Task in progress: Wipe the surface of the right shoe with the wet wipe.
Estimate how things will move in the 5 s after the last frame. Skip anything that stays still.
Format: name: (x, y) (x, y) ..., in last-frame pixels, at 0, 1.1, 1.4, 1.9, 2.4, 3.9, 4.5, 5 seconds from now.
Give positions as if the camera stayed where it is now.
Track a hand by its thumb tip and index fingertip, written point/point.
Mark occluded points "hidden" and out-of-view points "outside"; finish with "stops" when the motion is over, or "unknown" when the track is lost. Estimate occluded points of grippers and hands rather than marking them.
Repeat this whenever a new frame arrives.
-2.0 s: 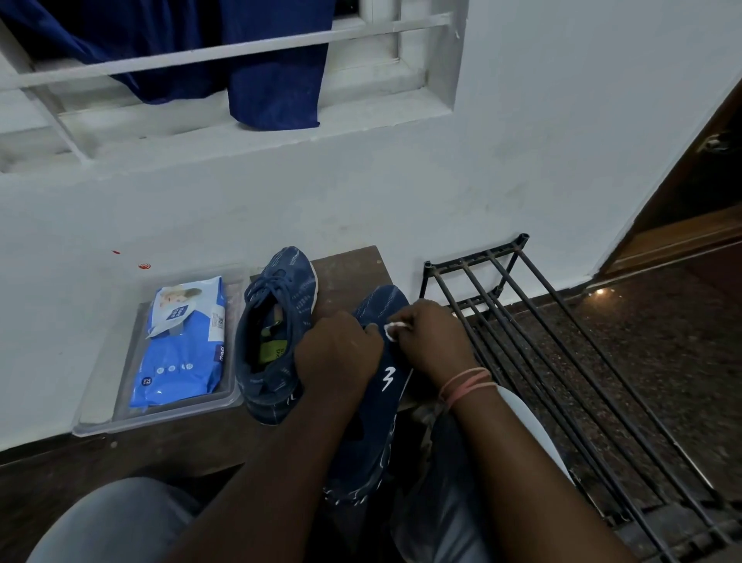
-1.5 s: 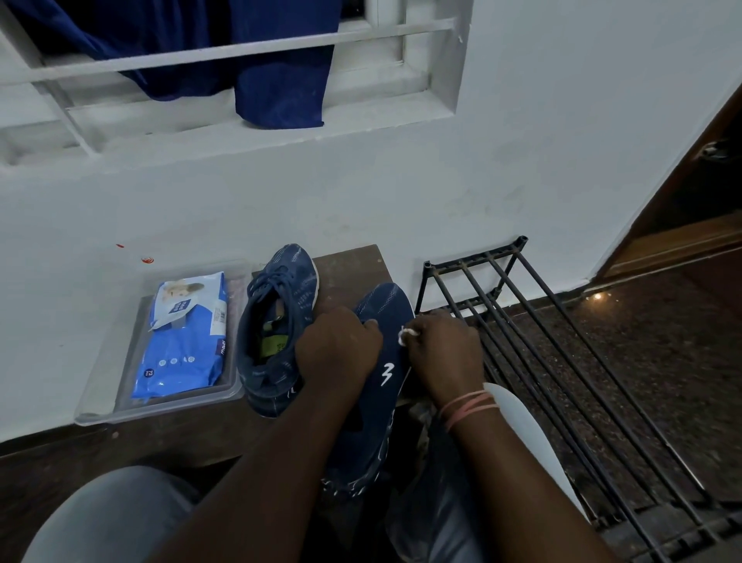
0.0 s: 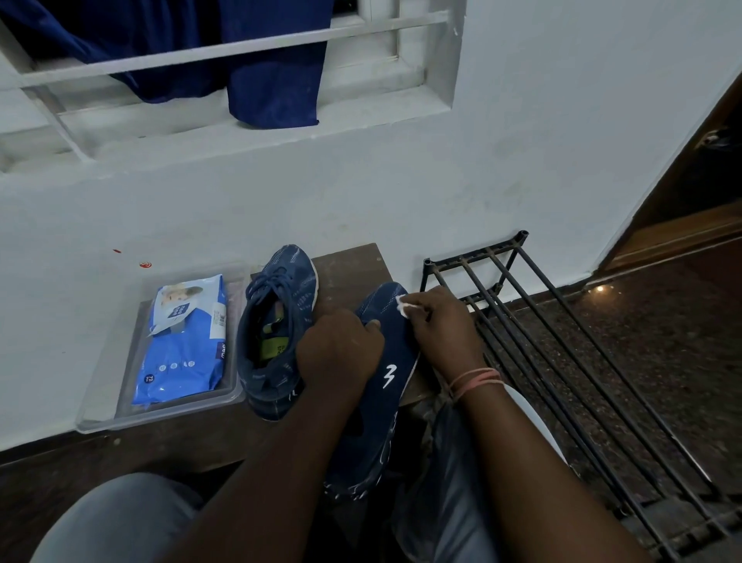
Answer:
navy blue sneaker: (373, 390) (370, 389) (372, 389) (371, 387) (369, 389) (397, 356) (388, 352) (371, 368)
crumpled white wet wipe: (405, 305) (444, 326) (412, 339) (423, 332) (405, 346) (437, 327) (443, 325) (460, 277)
left hand: (372, 315)/(352, 332) (363, 306)/(351, 335) (386, 346)/(360, 313) (380, 345)/(349, 351) (339, 365)/(336, 380) (407, 349)/(411, 305) (401, 188)/(408, 222) unknown
right hand: (408, 307)/(398, 302) (443, 328)/(439, 331) (409, 338)/(410, 341) (422, 326)/(423, 335) (402, 343)/(401, 350) (433, 331)/(421, 331) (443, 327)/(429, 330) (457, 274)/(440, 283)

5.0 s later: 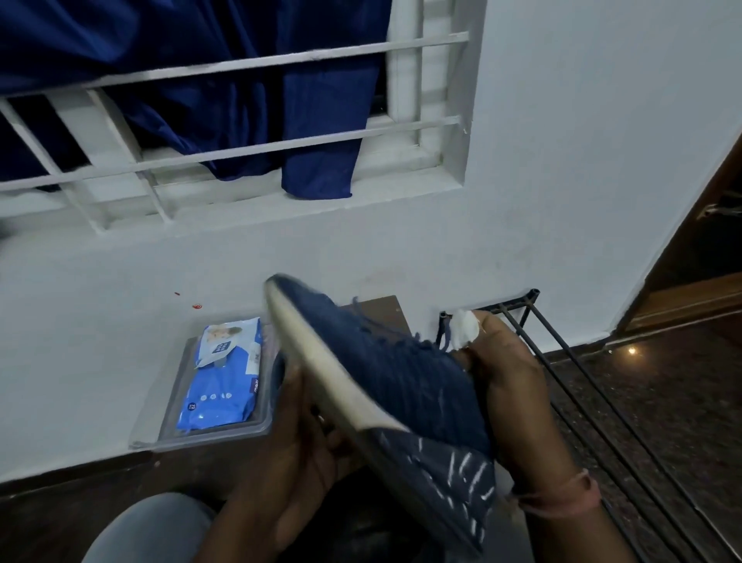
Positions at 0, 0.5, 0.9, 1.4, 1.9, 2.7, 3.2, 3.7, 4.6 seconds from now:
navy blue sneaker: (388, 400) (330, 436) (314, 413) (332, 410) (370, 397) (372, 383) (372, 387) (375, 386) (376, 376)
crumpled white wet wipe: (463, 329) (425, 325) (351, 343) (419, 328) (425, 292) (429, 341) (358, 427) (366, 424) (342, 435)
right hand: (460, 326)/(446, 332) (420, 319)/(414, 331) (346, 340)/(337, 346) (420, 323)/(413, 329) (425, 290)/(417, 289) (431, 339)/(424, 339) (360, 423)/(352, 422) (371, 426)/(363, 424) (345, 432)/(337, 438)

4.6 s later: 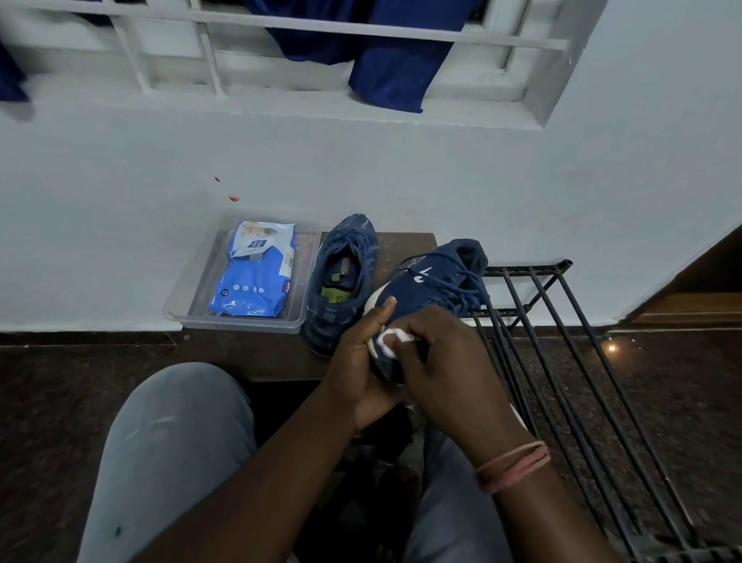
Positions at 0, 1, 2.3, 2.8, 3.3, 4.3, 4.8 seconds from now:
navy blue sneaker: (427, 296) (416, 300) (420, 296) (411, 297) stops
crumpled white wet wipe: (392, 340) (419, 354) (404, 334) (432, 317) (400, 345) (432, 325) (398, 327)
left hand: (389, 307)/(435, 323) (383, 300)/(422, 309) (387, 305)/(425, 313) (369, 294)/(414, 305) (363, 293)/(415, 304) (372, 301)/(410, 310) (369, 304)/(417, 314)
right hand: (394, 338)/(387, 342) (414, 357)/(425, 358) (405, 335)/(404, 341) (436, 319)/(432, 309) (405, 348)/(397, 336) (429, 325)/(426, 325) (398, 327)/(391, 327)

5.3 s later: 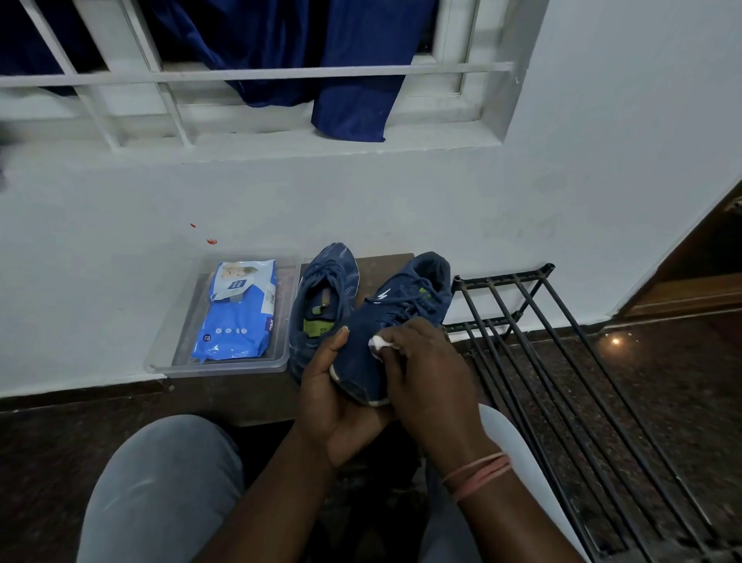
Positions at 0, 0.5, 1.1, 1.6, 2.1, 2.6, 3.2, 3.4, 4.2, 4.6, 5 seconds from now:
navy blue sneaker: (392, 319) (396, 319) (389, 317) (387, 321) (388, 321) (401, 329) (399, 344) (400, 349) (403, 345) (395, 338) (396, 343)
crumpled white wet wipe: (380, 344) (364, 367) (419, 346) (399, 360) (397, 356) (423, 363) (404, 387) (406, 396) (418, 374) (396, 374) (421, 372)
left hand: (353, 334)/(399, 337) (351, 339)/(400, 342) (351, 333)/(411, 337) (355, 341)/(400, 341) (354, 337)/(399, 340) (364, 339)/(378, 344) (397, 366)/(358, 389) (397, 379)/(350, 396) (399, 378)/(395, 383) (377, 369)/(391, 366) (385, 373)/(398, 377)
right hand: (382, 349)/(371, 344) (376, 367)/(360, 365) (419, 349)/(414, 343) (397, 362)/(391, 356) (393, 358)/(389, 358) (420, 365)/(414, 358) (402, 388)/(395, 395) (403, 396)/(406, 411) (412, 375)/(410, 373) (398, 377)/(390, 370) (409, 371)/(408, 373)

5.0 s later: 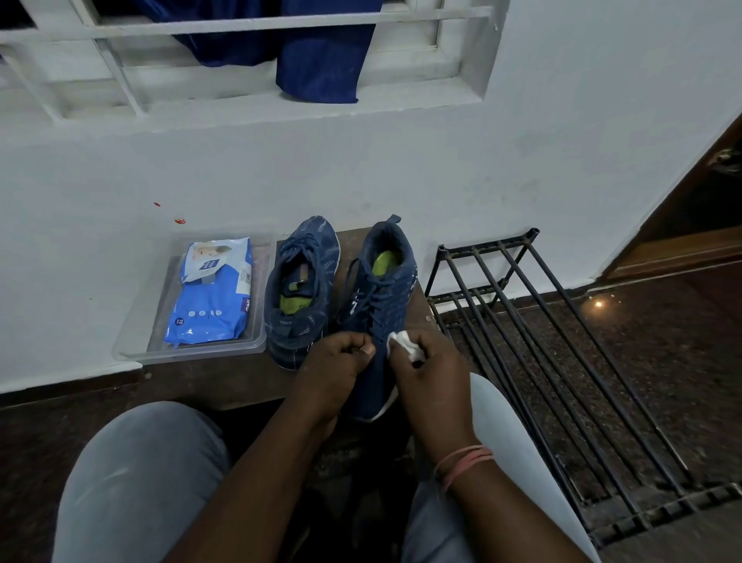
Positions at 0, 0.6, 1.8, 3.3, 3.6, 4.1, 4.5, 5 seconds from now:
crumpled white wet wipe: (405, 344) (400, 337) (421, 336) (408, 332) (409, 332) (388, 338) (412, 326) (389, 328)
left hand: (369, 346)/(381, 350) (364, 339)/(378, 342) (411, 336)/(384, 343) (364, 326)/(378, 325) (362, 326)/(376, 325) stops
right hand: (392, 343)/(391, 345) (389, 336)/(390, 336) (424, 332)/(416, 327) (399, 329)/(395, 331) (400, 326)/(395, 330) (387, 337)/(380, 338) (405, 321)/(399, 318) (384, 323)/(381, 323)

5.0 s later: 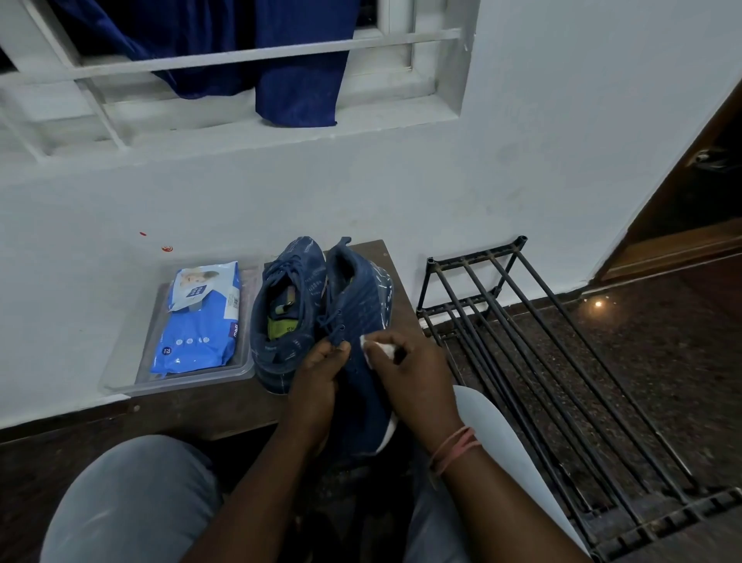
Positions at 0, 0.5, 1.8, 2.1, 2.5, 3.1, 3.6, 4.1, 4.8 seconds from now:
navy blue sneaker: (357, 342) (365, 347) (363, 343) (371, 346) (366, 345) (399, 356) (383, 361) stops
crumpled white wet wipe: (377, 347) (390, 348) (384, 361) (400, 360) (391, 357) (415, 346) (416, 341) (408, 337) (411, 333)
left hand: (347, 347)/(361, 340) (352, 352)/(367, 344) (354, 350)/(367, 346) (361, 349)/(379, 351) (355, 348)/(371, 345) (411, 301)/(383, 307) (383, 288)/(382, 310) (406, 299)/(389, 320) (373, 287)/(377, 317)
right hand: (371, 343)/(368, 342) (375, 343)/(369, 339) (371, 356)/(364, 358) (381, 353)/(375, 354) (379, 351)/(376, 352) (410, 336)/(406, 340) (414, 332)/(414, 332) (405, 331)/(396, 320) (403, 323)/(399, 329)

